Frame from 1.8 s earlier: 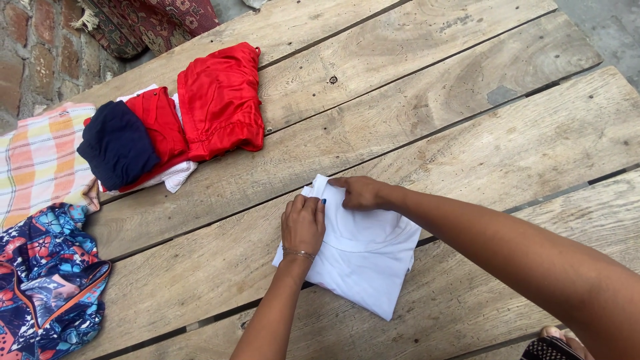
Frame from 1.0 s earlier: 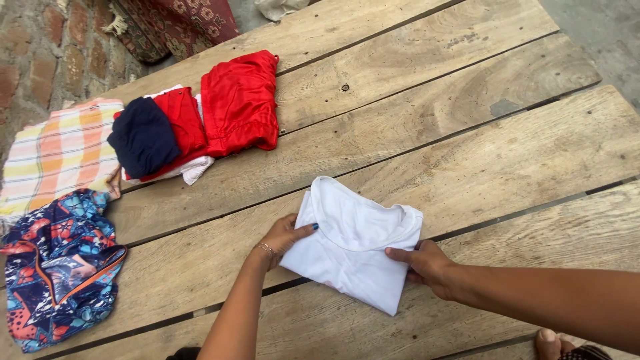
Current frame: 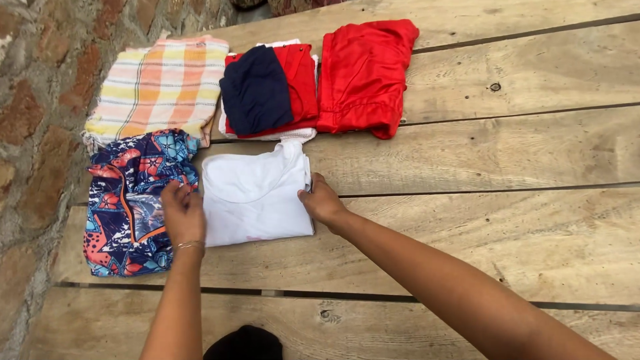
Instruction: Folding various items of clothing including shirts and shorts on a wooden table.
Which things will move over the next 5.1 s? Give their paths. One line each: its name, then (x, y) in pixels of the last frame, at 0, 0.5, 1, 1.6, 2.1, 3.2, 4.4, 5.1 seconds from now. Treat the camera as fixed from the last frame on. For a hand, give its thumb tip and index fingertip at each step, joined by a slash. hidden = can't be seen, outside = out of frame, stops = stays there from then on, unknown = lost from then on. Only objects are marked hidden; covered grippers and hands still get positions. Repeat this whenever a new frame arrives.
white folded shirt: (256, 195) (240, 239) stops
navy tank top with grey trim: hidden hidden outside outside (179, 357) (264, 325) (433, 248) (494, 211)
left hand: (199, 195)/(183, 183) (268, 223)/(267, 206) (234, 295)/(229, 268) outside outside outside (488, 194)/(511, 177) (414, 113)/(430, 95)
right hand: (299, 191)/(308, 182) (288, 239)/(290, 203) (271, 353)/(256, 302) outside outside (317, 328)/(307, 323) (595, 276)/(597, 177) outside

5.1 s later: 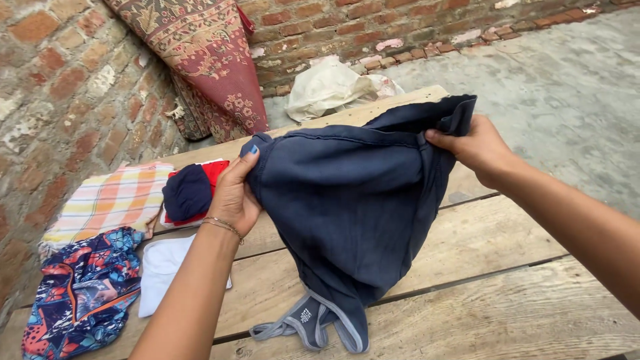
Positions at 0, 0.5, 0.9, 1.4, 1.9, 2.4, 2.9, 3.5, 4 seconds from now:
navy tank top with grey trim: (350, 215) (348, 222) (353, 275) (328, 214) (332, 216) (339, 217) (370, 271) (368, 271) (358, 270)
left hand: (251, 150)/(264, 143) (237, 165)/(246, 161) (281, 248)/(297, 240) (294, 213)/(288, 207) (333, 266)/(311, 268) (301, 276)/(293, 265) outside (311, 285)/(304, 274) (296, 282)/(290, 280)
right hand: (431, 133)/(430, 130) (432, 140)/(447, 109) (446, 225)/(422, 228) (396, 181)/(398, 164) (376, 283)/(355, 258) (417, 241)/(405, 241) (459, 321)/(455, 321) (416, 248)/(419, 250) (404, 252)/(399, 250)

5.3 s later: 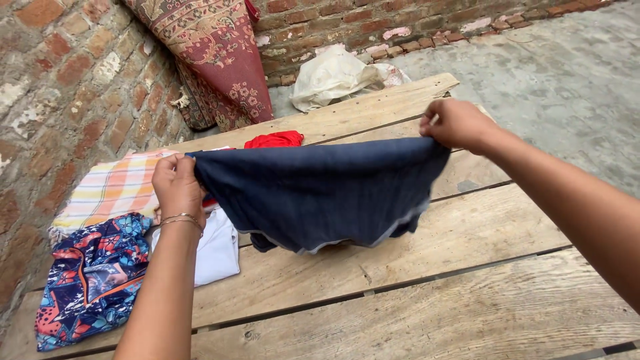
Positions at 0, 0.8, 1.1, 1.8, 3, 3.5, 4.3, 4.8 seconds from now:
navy tank top with grey trim: (320, 192) (344, 217) (376, 212) (367, 213) (337, 168) (334, 206) (349, 256) (358, 275)
left hand: (191, 156)/(189, 157) (237, 184)/(234, 165) (282, 206)/(284, 204) (298, 207)/(297, 209) (201, 159)/(198, 139) (164, 211)/(164, 211) (252, 220)/(252, 212) (274, 327)/(281, 322)
right hand: (426, 132)/(428, 126) (403, 136)/(406, 140) (409, 132)/(402, 122) (427, 141)/(417, 140) (453, 100)/(447, 87) (510, 152)/(507, 149) (414, 170)/(413, 164) (458, 287)/(456, 283)

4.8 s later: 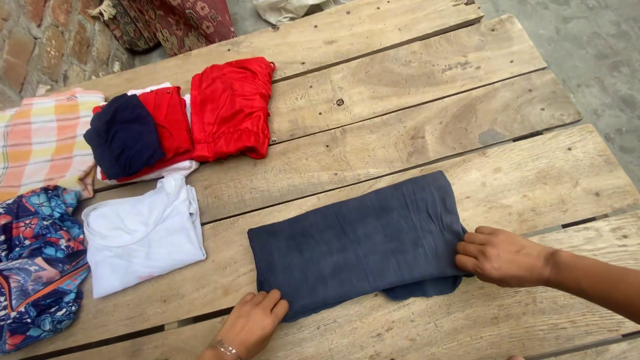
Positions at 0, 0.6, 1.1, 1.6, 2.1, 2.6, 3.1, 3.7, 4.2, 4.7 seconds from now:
navy tank top with grey trim: (357, 245) (347, 243) (347, 243) (347, 243) (347, 243) (347, 243) (357, 238) (339, 248) (340, 249) (360, 239)
left hand: (270, 316)/(277, 310) (302, 275)/(298, 263) (310, 267)/(285, 223) (304, 274)/(274, 224) (295, 300)/(276, 230) (290, 293)/(267, 239) (319, 267)/(307, 243) (325, 226)/(355, 238) (363, 228)/(373, 228) (366, 216)/(367, 198)
right hand: (475, 267)/(472, 262) (407, 265)/(402, 236) (396, 284)/(362, 225) (415, 276)/(377, 224) (441, 281)/(397, 233) (439, 238)/(451, 192) (436, 234)/(445, 218) (388, 254)/(387, 215) (386, 219)/(386, 201) (413, 210)/(421, 196)

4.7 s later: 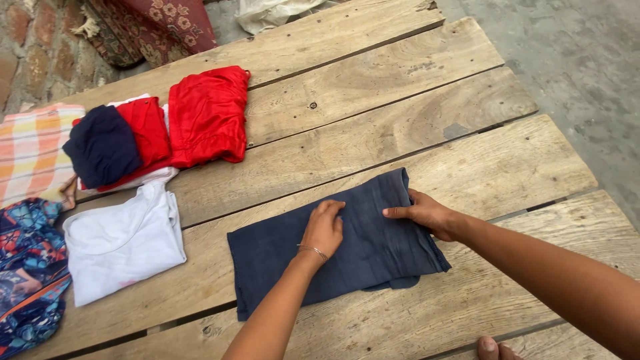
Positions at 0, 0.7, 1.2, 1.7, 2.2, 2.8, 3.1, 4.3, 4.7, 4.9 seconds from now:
navy tank top with grey trim: (338, 243) (322, 245) (309, 249) (327, 246) (386, 202) (322, 232) (321, 234) (323, 235) (339, 212) (318, 225)
left hand: (341, 220)/(343, 202) (325, 210)/(334, 210) (322, 240)/(321, 230) (371, 208)/(361, 177) (306, 200)/(293, 148) (227, 256)/(221, 233) (232, 251)/(221, 242) (350, 271)/(333, 226) (279, 211)/(306, 217) (247, 210)/(290, 214)
right hand: (383, 212)/(394, 198) (356, 220)/(369, 190) (336, 239)/(331, 194) (392, 171)/(392, 181) (461, 103)/(447, 113) (391, 201)/(413, 193) (397, 194)/(399, 200) (390, 227)/(407, 216) (384, 179)/(388, 158) (316, 213)/(326, 181)

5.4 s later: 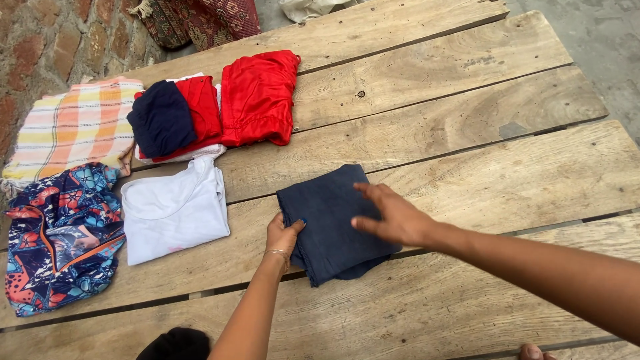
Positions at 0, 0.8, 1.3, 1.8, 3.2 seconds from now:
white folded shirt: (175, 211) (175, 211) (175, 211) (178, 212) (58, 235)
navy tank top with grey trim: (333, 224) (299, 223) (123, 257) (74, 261) (108, 286)
left hand: (305, 221)/(301, 214) (285, 217)/(284, 206) (91, 254)/(100, 240) (85, 241)/(63, 223) (111, 288)/(87, 306)
right hand: (354, 223)/(358, 183) (335, 246)/(326, 218) (190, 281)/(187, 254) (192, 237)/(200, 210) (131, 249)/(115, 223)

